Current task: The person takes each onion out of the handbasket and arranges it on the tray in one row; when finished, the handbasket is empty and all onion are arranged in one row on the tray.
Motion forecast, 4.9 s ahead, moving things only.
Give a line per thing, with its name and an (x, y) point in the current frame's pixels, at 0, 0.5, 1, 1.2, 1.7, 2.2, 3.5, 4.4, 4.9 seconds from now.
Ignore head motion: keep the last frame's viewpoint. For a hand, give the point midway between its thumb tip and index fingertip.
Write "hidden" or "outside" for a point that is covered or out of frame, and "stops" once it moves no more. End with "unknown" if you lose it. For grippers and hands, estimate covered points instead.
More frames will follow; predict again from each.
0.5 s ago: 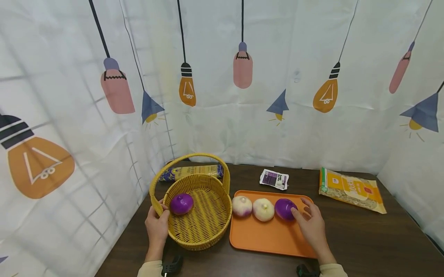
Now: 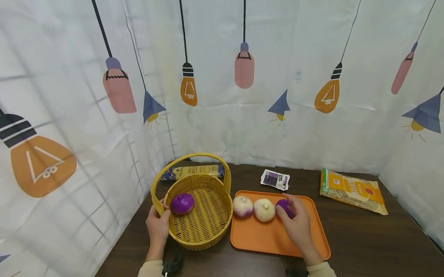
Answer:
purple onion: (182, 204) (182, 204) (182, 204) (182, 204) (182, 204) (182, 204) (181, 206) (182, 213) (184, 213)
right hand: (275, 203) (239, 207) (215, 211) (210, 213) (192, 216) (185, 209) (175, 209) (174, 213) (173, 216)

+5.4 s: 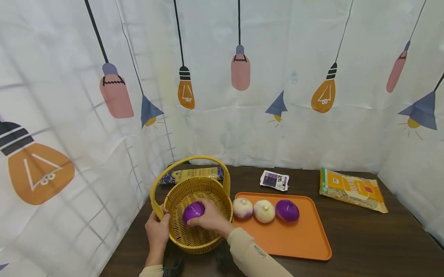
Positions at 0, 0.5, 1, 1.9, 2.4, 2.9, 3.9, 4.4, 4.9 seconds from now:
purple onion: (194, 213) (202, 214) (212, 211) (244, 214) (265, 209) (288, 208) (315, 213) stops
right hand: (182, 215) (191, 213) (201, 212) (235, 214) (257, 209) (282, 206) (312, 210) (311, 212) (309, 214)

